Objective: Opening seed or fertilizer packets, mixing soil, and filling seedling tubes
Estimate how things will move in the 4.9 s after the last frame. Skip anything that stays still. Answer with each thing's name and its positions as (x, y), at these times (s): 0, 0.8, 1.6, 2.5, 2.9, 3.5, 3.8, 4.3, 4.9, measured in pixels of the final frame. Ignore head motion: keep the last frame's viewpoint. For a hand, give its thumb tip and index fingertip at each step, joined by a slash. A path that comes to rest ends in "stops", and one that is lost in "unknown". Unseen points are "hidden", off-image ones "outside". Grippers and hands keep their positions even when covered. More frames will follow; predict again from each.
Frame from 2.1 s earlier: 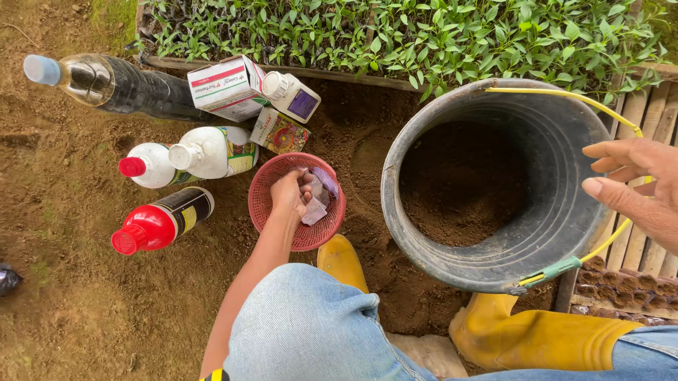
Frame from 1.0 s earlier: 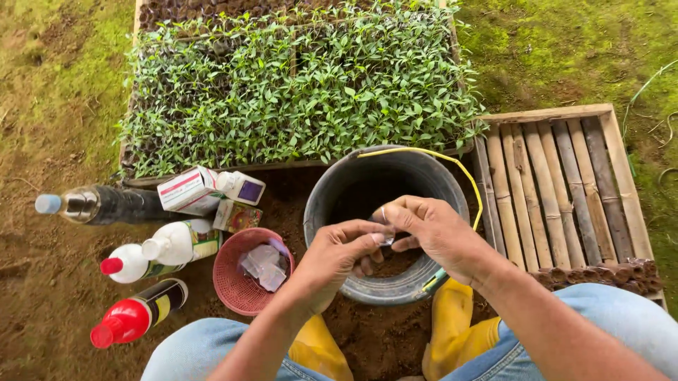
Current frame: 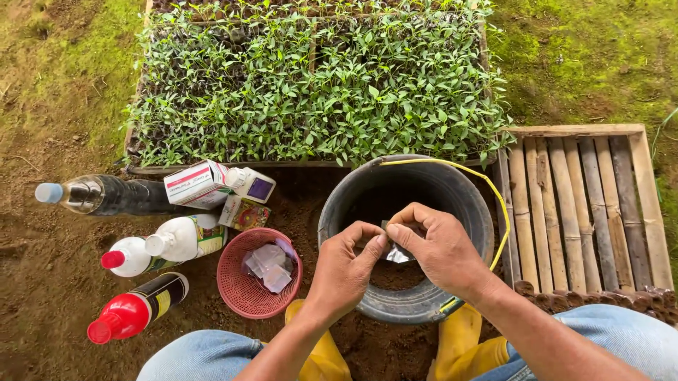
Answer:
small clear plastic seedling tube: (395, 246) (393, 231) (388, 236) (382, 233) (388, 233) (390, 227) (381, 225) (401, 212) (386, 227)
left hand: (384, 237)/(388, 243) (393, 231)/(390, 248) (379, 221)/(378, 241) (365, 213)/(366, 234) (371, 215)/(375, 228) (376, 217)/(379, 230) (368, 213)/(372, 232) (379, 227)/(375, 213) (387, 227)/(388, 224)
right hand: (389, 228)/(389, 235) (399, 212)/(410, 243) (389, 221)/(380, 245) (392, 218)/(384, 237) (393, 213)/(382, 231) (409, 205)/(392, 209) (391, 218)/(385, 224) (397, 213)/(383, 223) (389, 220)/(390, 242)

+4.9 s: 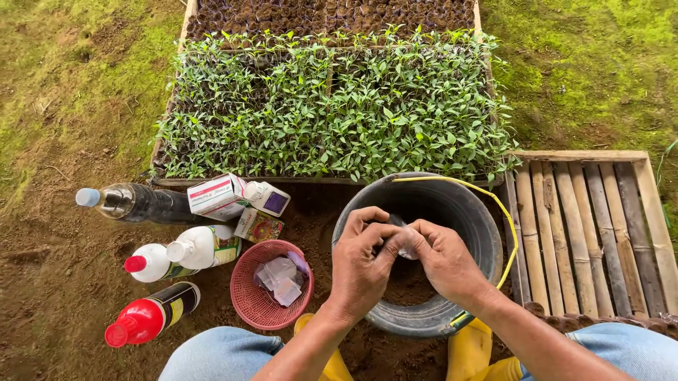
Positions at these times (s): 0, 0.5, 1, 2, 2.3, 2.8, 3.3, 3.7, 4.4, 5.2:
small clear plastic seedling tube: (400, 237) (405, 228) (394, 225) (395, 225) (396, 225) (386, 223) (393, 236) (411, 248) (411, 246) (391, 250)
left hand: (401, 236)/(402, 234) (392, 225)/(392, 235) (375, 214)/(382, 233) (386, 217)/(394, 216) (389, 217)/(400, 212) (396, 248)/(394, 227) (392, 267)/(396, 247) (409, 276)/(412, 258) (416, 273)/(417, 258) (391, 278)/(396, 259)
right hand: (403, 231)/(403, 252) (424, 217)/(406, 224) (407, 227)/(405, 230) (406, 229)/(398, 239) (411, 220)/(405, 217) (409, 258)/(422, 236) (400, 261)/(404, 263) (443, 193)/(437, 215) (438, 196)/(431, 233) (390, 282)/(396, 284)

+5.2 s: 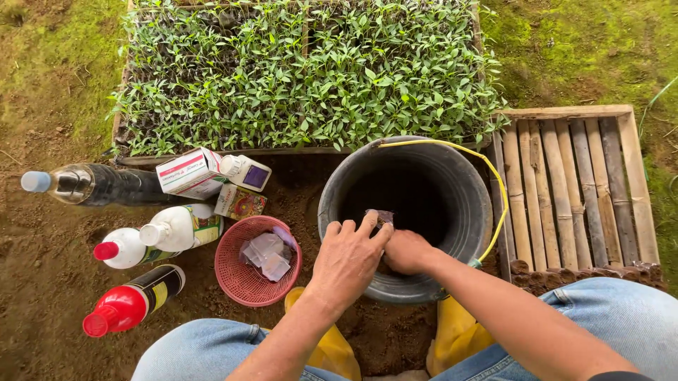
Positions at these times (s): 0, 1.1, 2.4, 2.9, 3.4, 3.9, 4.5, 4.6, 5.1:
small clear plastic seedling tube: (379, 219) (380, 215) (380, 212) (375, 213) (376, 212) (377, 212) (380, 209) (386, 209) (393, 192)
left hand: (381, 248)/(384, 228) (383, 236)/(387, 230) (378, 238)/(386, 220) (374, 237)/(380, 221) (377, 239)/(385, 227) (373, 235)/(380, 224) (373, 229)/(385, 218) (376, 230)/(387, 216) (361, 184)/(354, 174)
right hand: (379, 251)/(386, 253) (393, 167)/(377, 188) (388, 243)/(393, 239) (397, 206)/(392, 205) (399, 209)/(370, 196) (412, 214)/(390, 228) (406, 211)/(385, 196) (395, 227)/(372, 196) (385, 200)/(377, 181)

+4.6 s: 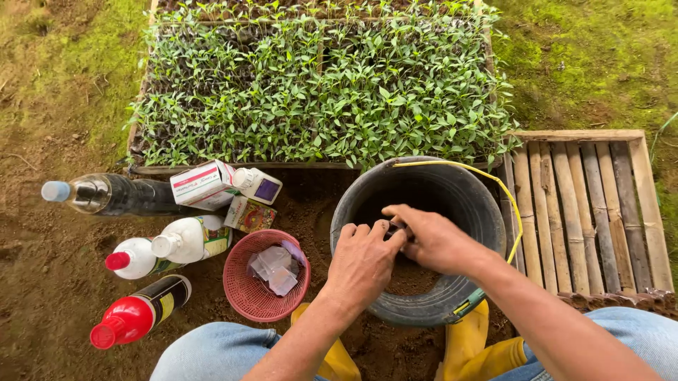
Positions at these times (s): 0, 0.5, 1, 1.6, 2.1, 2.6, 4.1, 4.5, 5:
small clear plastic seedling tube: (397, 229) (406, 213) (400, 218) (392, 215) (379, 215) (375, 219) (387, 225) (383, 222) (379, 221)
left hand: (388, 250)/(398, 236) (376, 206)/(368, 194) (362, 202)/(410, 202) (370, 198)/(402, 211) (350, 186)/(400, 213) (350, 189)/(395, 220) (363, 194)/(400, 229) (358, 193)/(395, 216) (353, 194)/(386, 215)
right hand: (406, 247)/(384, 215) (399, 222)/(390, 201) (383, 227)/(388, 204) (382, 225)/(384, 199) (396, 218)/(397, 186) (401, 276)/(397, 264) (424, 200)/(407, 184) (390, 281)/(392, 258) (433, 168)/(424, 194)

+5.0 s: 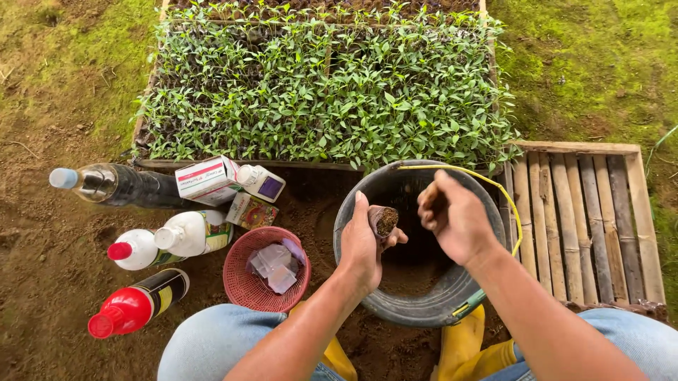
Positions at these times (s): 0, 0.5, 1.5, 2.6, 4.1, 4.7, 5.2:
small clear plastic seedling tube: (383, 222) (397, 235) (378, 214) (378, 213) (403, 218) outside (537, 290)
left hand: (359, 195)/(390, 217) (379, 205)/(398, 234) (359, 180)/(380, 201) (353, 189)/(385, 205) (363, 202)/(410, 210) (332, 227)/(354, 225) (309, 247)/(329, 235)
right hand: (438, 172)/(429, 198) (448, 183)/(426, 214) (382, 242)/(369, 214) (378, 232)/(389, 197) (413, 229)/(400, 212) outside (557, 298)/(538, 287)

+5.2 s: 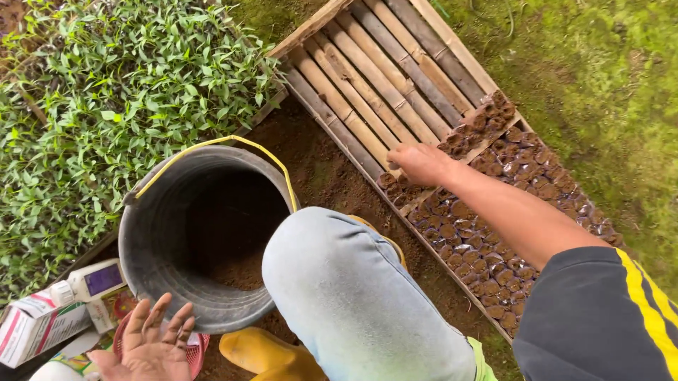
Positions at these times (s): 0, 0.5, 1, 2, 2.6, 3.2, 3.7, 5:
left hand: (97, 353)/(147, 301) (108, 346)/(156, 298) (108, 346)/(156, 298) (124, 316)/(118, 292) (148, 294)/(125, 262) (178, 310)/(158, 282) (96, 318)/(101, 310) (180, 343)/(182, 340)
right hand: (412, 164)/(394, 166) (416, 169)/(393, 169) (409, 171)/(395, 172) (348, 119)/(334, 93) (250, 228)/(244, 216) (284, 245)/(289, 224) (261, 257)/(247, 240) (229, 275)/(219, 256)

